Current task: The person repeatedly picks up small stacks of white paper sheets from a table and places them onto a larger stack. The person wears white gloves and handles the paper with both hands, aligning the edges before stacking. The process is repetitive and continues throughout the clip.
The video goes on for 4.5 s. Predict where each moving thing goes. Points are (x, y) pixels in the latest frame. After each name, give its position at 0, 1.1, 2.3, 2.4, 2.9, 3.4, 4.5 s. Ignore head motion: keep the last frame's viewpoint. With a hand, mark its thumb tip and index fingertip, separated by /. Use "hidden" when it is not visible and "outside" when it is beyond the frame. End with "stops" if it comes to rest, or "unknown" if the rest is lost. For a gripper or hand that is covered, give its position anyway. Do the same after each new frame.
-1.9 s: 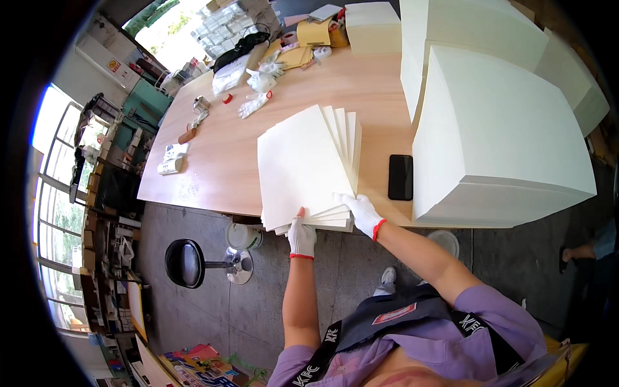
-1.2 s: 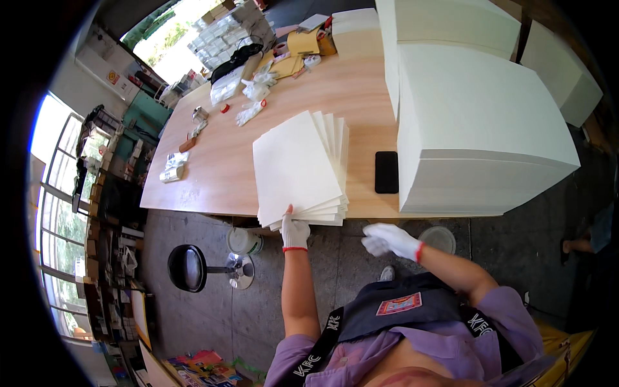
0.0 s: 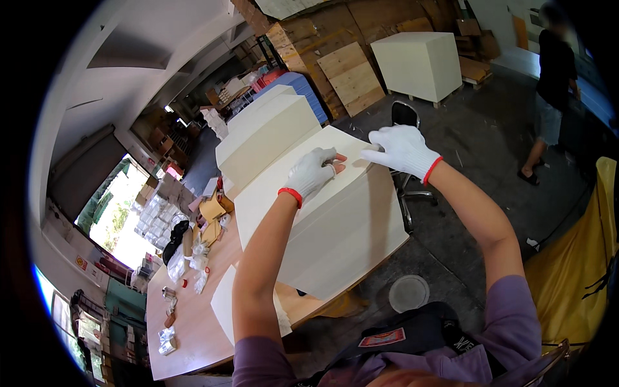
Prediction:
left hand: (340, 169)/(341, 160) (347, 162)/(346, 145) (352, 167)/(350, 155) (350, 164)/(351, 154) (354, 171)/(351, 158) (345, 173)/(352, 152) (354, 172)/(350, 153)
right hand: (363, 153)/(383, 149) (365, 132)/(374, 148) (365, 131)/(373, 148) (366, 131)/(374, 148) (366, 132)/(374, 148) (369, 155)/(392, 160) (370, 133)/(374, 150)

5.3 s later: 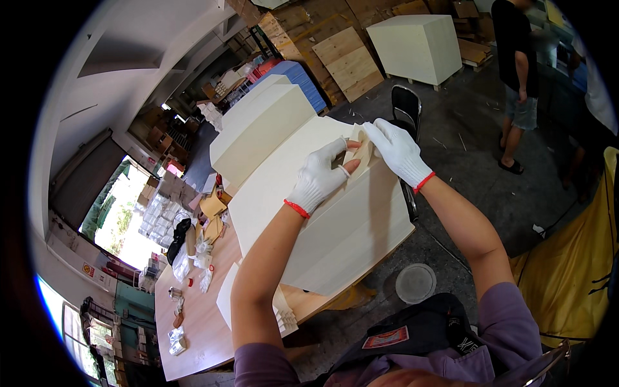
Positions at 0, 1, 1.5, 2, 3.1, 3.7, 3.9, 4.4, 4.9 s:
right hand: (366, 124)/(376, 141) (366, 124)/(377, 142) (367, 124)/(378, 141) (371, 150)/(392, 156) (368, 126)/(375, 140) (367, 128)/(374, 139) (367, 128)/(373, 139) (367, 129)/(378, 142) (367, 128)/(378, 142)

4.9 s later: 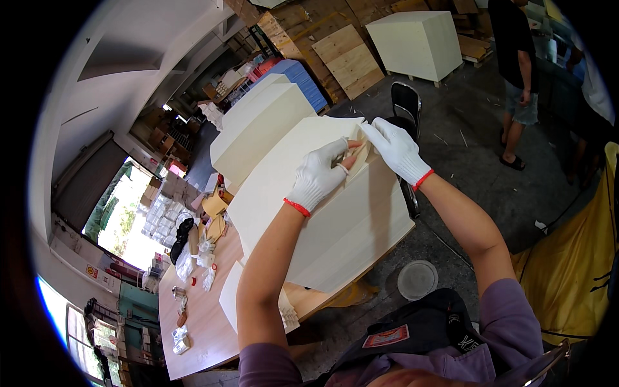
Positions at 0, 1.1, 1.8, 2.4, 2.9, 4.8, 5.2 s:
fanned batch of white paper sheets: (286, 174) (286, 173) (285, 175) (286, 174) (287, 173) (286, 172) (276, 194)
left hand: (351, 158)/(354, 144) (349, 169)/(354, 143) (349, 160)/(349, 143) (352, 158)/(349, 142) (356, 162)/(353, 149) (354, 166)/(361, 146) (343, 189)/(351, 171)
right hand: (363, 125)/(376, 139) (376, 132)/(392, 143) (360, 132)/(365, 136) (367, 128)/(374, 138) (366, 129)/(374, 138) (369, 125)/(380, 132) (336, 138)/(331, 140)

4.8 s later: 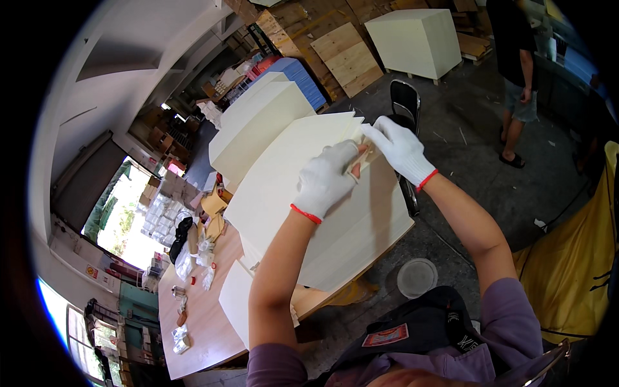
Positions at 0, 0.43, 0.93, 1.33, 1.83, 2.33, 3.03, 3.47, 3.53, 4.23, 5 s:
fanned batch of white paper sheets: (286, 170) (275, 192) (273, 203) (317, 238) (187, 289) (240, 303) (244, 301) (227, 295) stops
thin batch of white paper sheets: hidden hidden hidden hidden (307, 183) (307, 183) (307, 183) (307, 183) (307, 183) (307, 183) (291, 174)
left hand: (354, 165)/(361, 145) (343, 188)/(351, 169) (315, 253)/(317, 237) (287, 273)/(294, 264) (227, 336)/(220, 325) (261, 331)/(259, 329) (269, 337)/(266, 334) (237, 278)/(226, 264) (233, 265)/(221, 249) (338, 165)/(338, 161) (349, 165)/(348, 148)
right hand: (369, 124)/(380, 131) (336, 136)/(331, 139) (344, 162)/(340, 158) (416, 172)/(406, 170) (248, 307)/(243, 294) (270, 307)/(281, 307) (328, 315)/(332, 319) (407, 189)/(416, 182) (403, 172)/(413, 162) (368, 149)/(389, 152) (359, 122)/(370, 140)

